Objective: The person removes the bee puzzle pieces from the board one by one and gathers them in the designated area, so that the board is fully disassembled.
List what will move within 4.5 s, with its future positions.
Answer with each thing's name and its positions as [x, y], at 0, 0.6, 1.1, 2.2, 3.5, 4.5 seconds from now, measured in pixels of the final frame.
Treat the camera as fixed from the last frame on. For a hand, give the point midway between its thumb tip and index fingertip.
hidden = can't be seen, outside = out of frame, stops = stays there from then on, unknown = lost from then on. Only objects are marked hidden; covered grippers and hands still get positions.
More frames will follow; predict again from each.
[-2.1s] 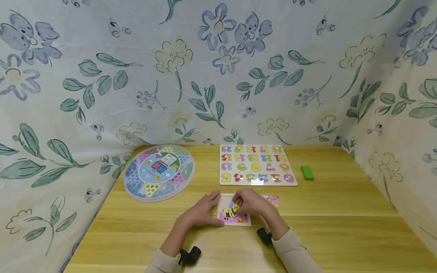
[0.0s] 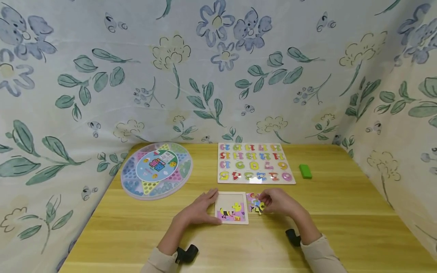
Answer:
right hand: [265, 209] [272, 209] [270, 210] [271, 211] [246, 208] [244, 209]

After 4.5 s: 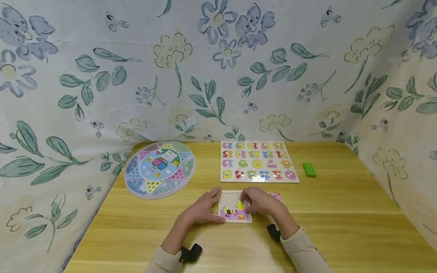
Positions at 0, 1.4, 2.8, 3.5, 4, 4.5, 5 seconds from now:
bee puzzle piece with yellow face: [242, 205] [244, 205] [274, 206] stops
right hand: [247, 208] [249, 207] [283, 208] stops

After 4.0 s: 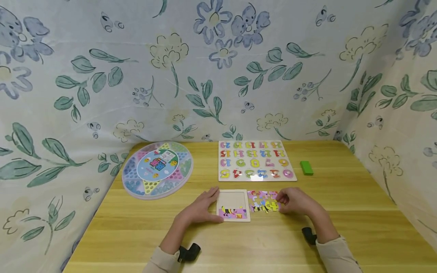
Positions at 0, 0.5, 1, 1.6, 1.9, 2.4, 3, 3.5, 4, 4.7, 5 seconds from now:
pink corner puzzle piece with bee tail: [224, 212] [224, 212] [224, 212] [224, 212] [224, 212] [224, 212] [224, 212] [224, 211] [225, 211] [234, 208] [250, 211]
right hand: [282, 208] [283, 208] [283, 208] [270, 205] [254, 206] [231, 214] [228, 214] [229, 213] [229, 213] [241, 210] [257, 211]

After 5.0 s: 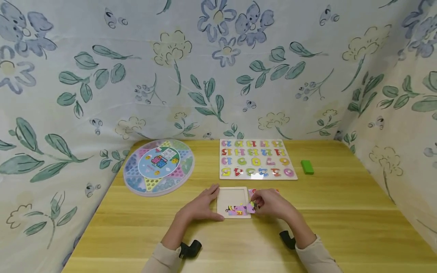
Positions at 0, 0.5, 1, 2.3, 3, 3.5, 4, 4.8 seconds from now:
pink corner puzzle piece with bee tail: [251, 209] [257, 214] [258, 215] [258, 214] hidden hidden hidden hidden
right hand: [258, 209] [262, 216] [263, 218] [264, 216] [249, 211] [237, 211] stops

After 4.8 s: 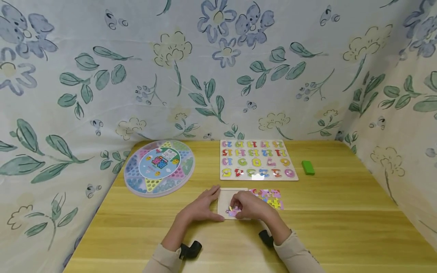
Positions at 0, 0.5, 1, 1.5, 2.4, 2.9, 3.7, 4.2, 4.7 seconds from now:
pink edge puzzle piece with bee stripes: [234, 212] [237, 210] [244, 210] [261, 211] [269, 216] [269, 216] hidden hidden hidden
right hand: [238, 213] [241, 212] [249, 212] [266, 213] [275, 218] [274, 218] [257, 212] [248, 212] [247, 212]

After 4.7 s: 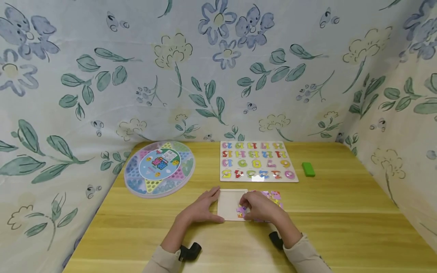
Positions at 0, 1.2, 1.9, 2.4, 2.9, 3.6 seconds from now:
pink corner puzzle piece with honey pot: [242, 212] [255, 213] [275, 215] [281, 218] stops
right hand: [247, 213] [260, 213] [280, 219] [288, 221] stops

